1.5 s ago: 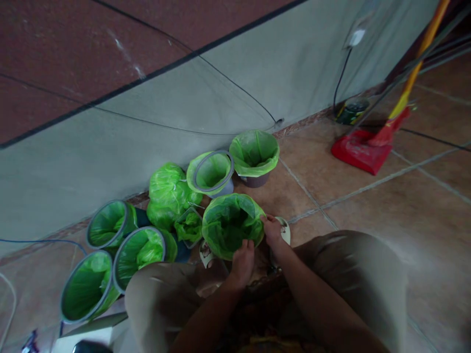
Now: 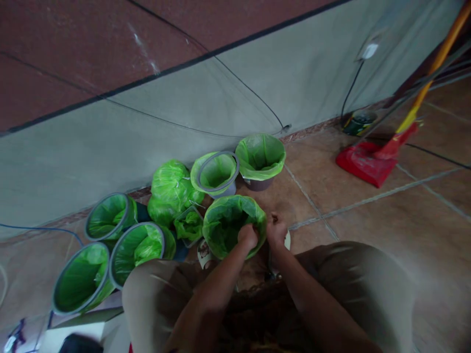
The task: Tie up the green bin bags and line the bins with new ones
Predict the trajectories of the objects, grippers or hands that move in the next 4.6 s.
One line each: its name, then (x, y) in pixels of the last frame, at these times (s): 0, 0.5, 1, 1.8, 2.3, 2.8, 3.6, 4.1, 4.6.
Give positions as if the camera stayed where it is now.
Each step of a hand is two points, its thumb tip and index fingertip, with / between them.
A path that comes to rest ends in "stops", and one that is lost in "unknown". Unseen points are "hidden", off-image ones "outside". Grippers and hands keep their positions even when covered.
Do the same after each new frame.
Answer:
left hand: (254, 230)/(255, 232) (223, 193)/(222, 192) (223, 204)/(224, 200) (236, 197)/(234, 199) (227, 205)/(229, 194) (218, 194)/(218, 194) (221, 206)/(218, 202) (210, 201)/(209, 201) (217, 205)/(216, 203)
right hand: (271, 217)/(270, 214) (257, 204)/(255, 208) (257, 215)/(257, 207) (243, 198)/(244, 199) (249, 207)/(247, 203) (256, 202)/(259, 199) unknown

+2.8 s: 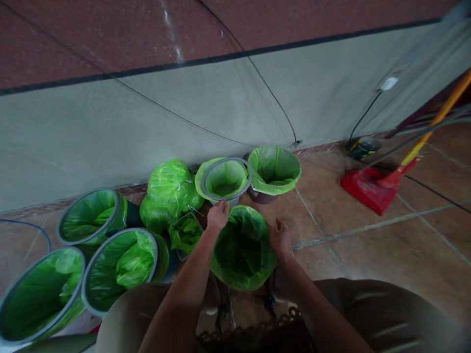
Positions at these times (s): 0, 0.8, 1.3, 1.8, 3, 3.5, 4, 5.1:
blue bin lined with a green bag: (244, 248) (242, 250) (242, 243) (244, 244) (245, 243) (251, 240) stops
left hand: (227, 205)/(227, 205) (228, 218)/(224, 213) (217, 212)/(215, 211) (224, 217)/(222, 214) (223, 216)/(219, 205) (224, 210)/(223, 205) (234, 212)/(234, 207) (236, 212)/(232, 210)

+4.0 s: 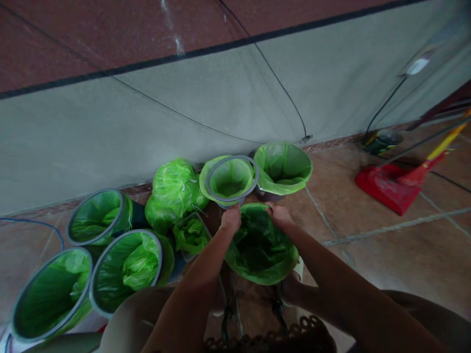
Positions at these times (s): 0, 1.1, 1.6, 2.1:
blue bin lined with a green bag: (260, 244) (261, 244) (260, 246) (254, 252)
left hand: (240, 213)/(240, 208) (242, 212)/(238, 210) (222, 220)/(217, 215) (222, 215)/(223, 212)

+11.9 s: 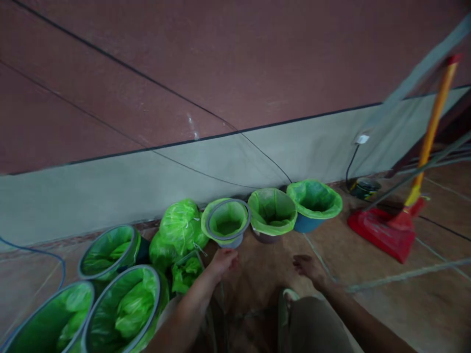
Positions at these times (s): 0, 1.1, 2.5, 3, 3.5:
blue bin lined with a green bag: (313, 204) (322, 214) (256, 272) (255, 280) (241, 293)
left hand: (240, 252)/(240, 257) (240, 240)/(236, 231) (230, 259)/(226, 257) (224, 274)/(225, 270) (215, 267)/(208, 260)
right hand: (295, 259)/(292, 264) (326, 234)/(322, 235) (287, 292)/(272, 282) unknown

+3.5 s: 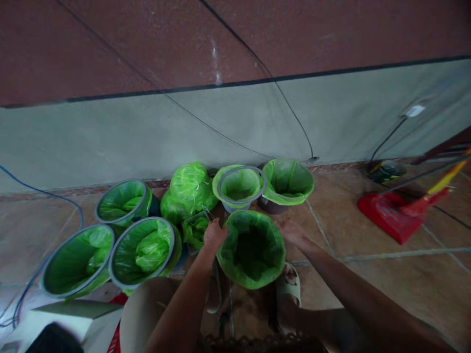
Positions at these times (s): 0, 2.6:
grey plastic bin rim ring: (242, 185) (256, 249)
left hand: (226, 225)/(218, 219) (225, 236)/(225, 234)
right hand: (273, 222)/(273, 221) (287, 242)/(286, 247)

